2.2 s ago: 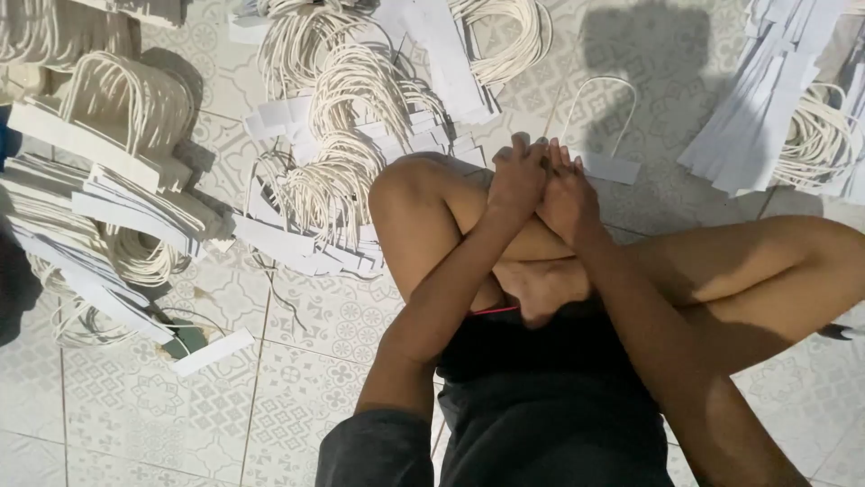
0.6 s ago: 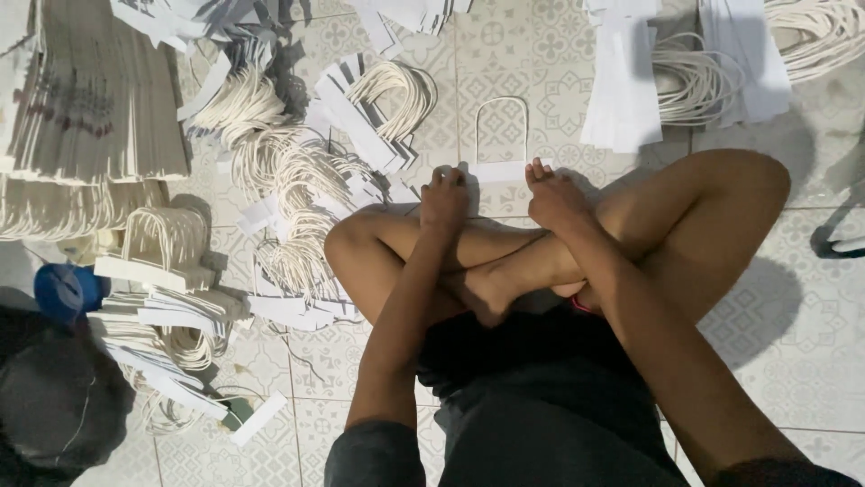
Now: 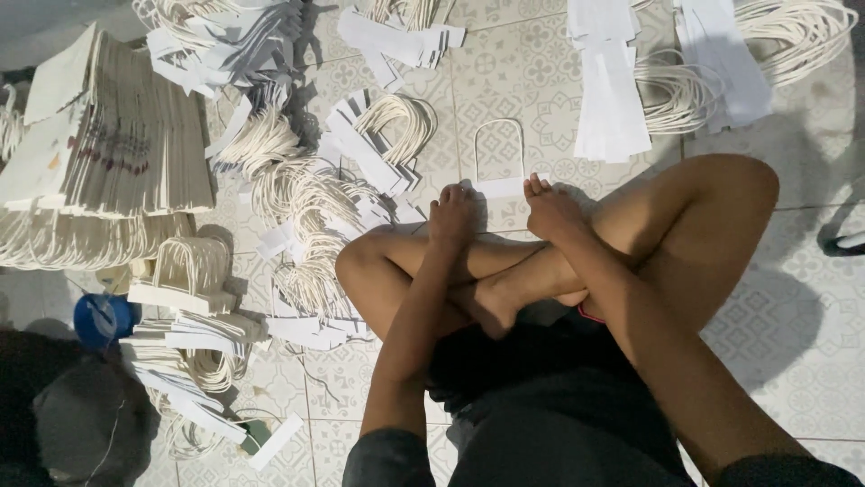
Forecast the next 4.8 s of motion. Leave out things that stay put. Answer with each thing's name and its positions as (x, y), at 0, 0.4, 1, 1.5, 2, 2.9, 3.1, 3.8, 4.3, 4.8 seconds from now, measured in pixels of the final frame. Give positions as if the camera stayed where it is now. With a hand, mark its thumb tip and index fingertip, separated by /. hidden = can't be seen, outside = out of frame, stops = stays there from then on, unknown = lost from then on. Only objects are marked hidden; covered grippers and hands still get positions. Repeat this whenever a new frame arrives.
left hand: (465, 217)/(467, 193) (510, 215)/(508, 184) (520, 225)/(515, 184) (516, 224)/(512, 183) (513, 228)/(502, 191) (513, 228)/(504, 188) (515, 229)/(506, 183) (511, 222)/(505, 178) (511, 223)/(508, 180) (515, 230)/(506, 184)
right hand: (535, 214)/(529, 182) (537, 216)/(528, 186) (527, 218)/(526, 180) (519, 198)/(520, 165) (509, 189)/(517, 150) (510, 175)/(511, 129) (511, 176)/(510, 128) (516, 220)/(516, 176) (513, 218)/(518, 176) (510, 181)/(518, 156)

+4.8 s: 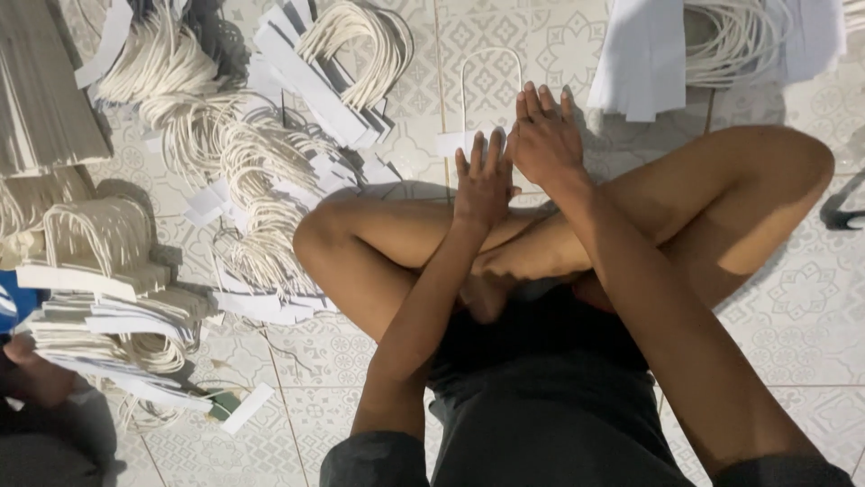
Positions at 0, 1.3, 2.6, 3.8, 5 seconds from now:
right hand: (513, 133)/(524, 97) (510, 104)/(517, 57) (512, 175)/(522, 131) (510, 106)/(515, 61) (515, 146)/(513, 116)

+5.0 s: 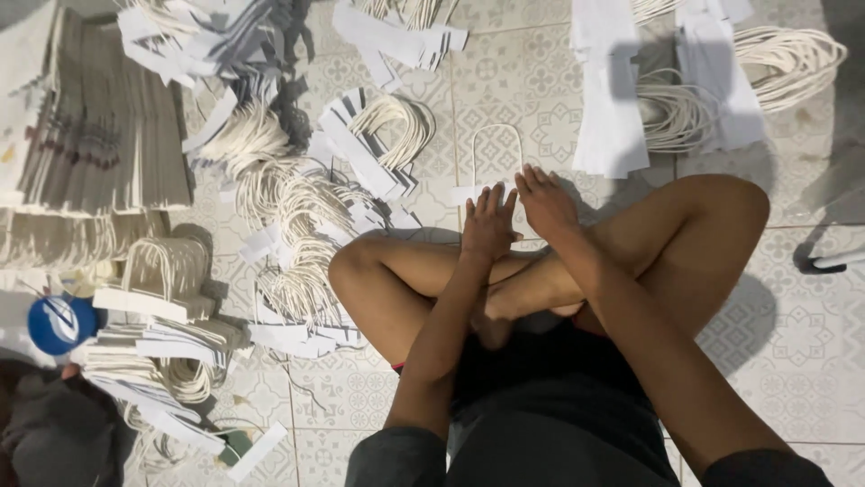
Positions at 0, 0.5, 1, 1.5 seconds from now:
left hand: (521, 238)/(513, 190) (485, 210)/(487, 189) (468, 210)/(468, 195) (470, 218)/(468, 199)
right hand: (522, 197)/(519, 174) (533, 200)/(527, 192) (534, 205)/(527, 197) (533, 207)/(531, 201)

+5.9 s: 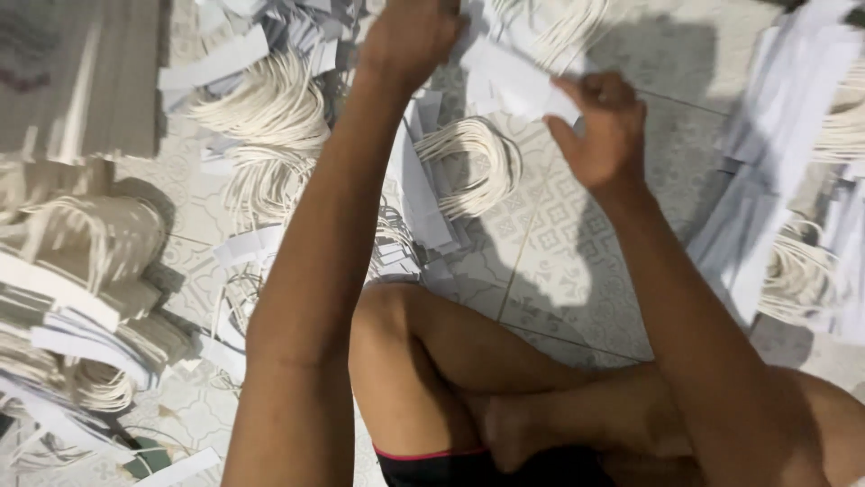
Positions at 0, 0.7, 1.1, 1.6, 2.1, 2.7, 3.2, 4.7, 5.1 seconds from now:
white cord bag handle with paper strip: (527, 70) (581, 249) (574, 261) (579, 257) (580, 257) (586, 249) (579, 237) stops
left hand: (443, 45)/(450, 39) (506, 260)/(517, 235) (504, 280)/(517, 262) (506, 284)/(522, 258) (511, 285)/(524, 262) (515, 267)/(518, 246) (512, 260)/(519, 238) stops
right hand: (553, 122)/(556, 80) (607, 302)/(599, 282) (600, 297)/(588, 285) (605, 296)/(597, 283) (598, 294)/(597, 279) (537, 300)/(540, 266) (524, 292)/(530, 256) (585, 282)/(593, 255) (585, 281)/(596, 258)

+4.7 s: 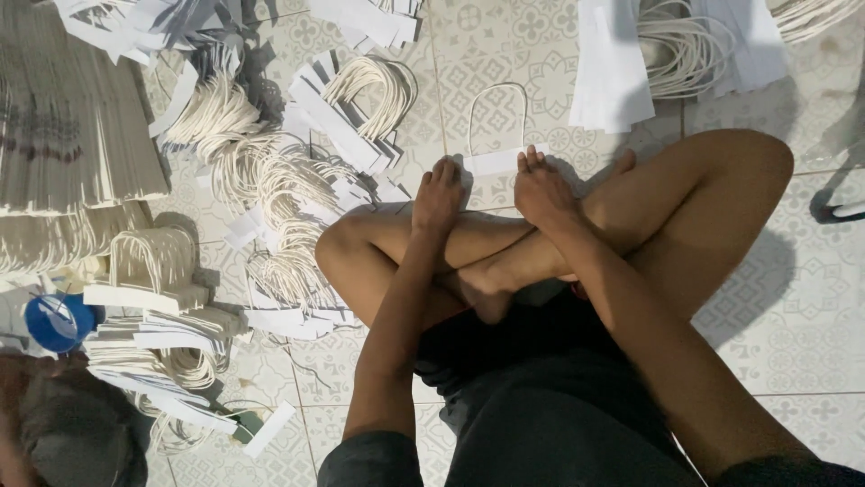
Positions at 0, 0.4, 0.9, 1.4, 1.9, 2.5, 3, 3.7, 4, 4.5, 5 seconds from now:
right hand: (520, 176)/(522, 154) (523, 178)/(528, 156) (527, 175)/(538, 154) (522, 178)/(536, 157) (478, 194)/(467, 163) (472, 200)/(466, 165) (473, 191)/(469, 166) (519, 174)/(527, 155) stops

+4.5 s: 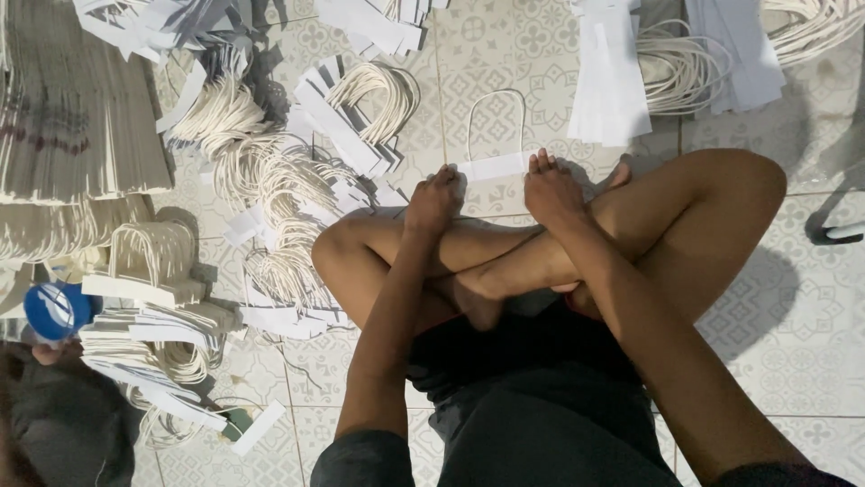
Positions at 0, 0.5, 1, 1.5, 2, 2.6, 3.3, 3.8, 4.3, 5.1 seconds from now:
white cord bag handle with paper strip: (495, 145) (496, 145) (500, 137) (504, 138) (504, 136) (497, 135) (501, 135) (500, 137) (508, 132) (508, 134)
left hand: (459, 196)/(455, 179) (462, 205)/(458, 181) (467, 197)/(464, 172) (473, 183)/(474, 165) (466, 180)/(469, 166) (459, 192)/(458, 170) (464, 196)/(462, 172) (465, 196)/(463, 173) (472, 181)/(470, 169) (470, 174)/(472, 167)
right hand: (526, 175)/(534, 157) (526, 177)/(537, 157) (490, 186)/(484, 159) (478, 200)/(475, 165) (488, 191)/(487, 160) (532, 170)/(539, 148) (532, 171)/(542, 149) (531, 172)/(541, 150) (490, 187)/(485, 161) (483, 187)/(480, 165)

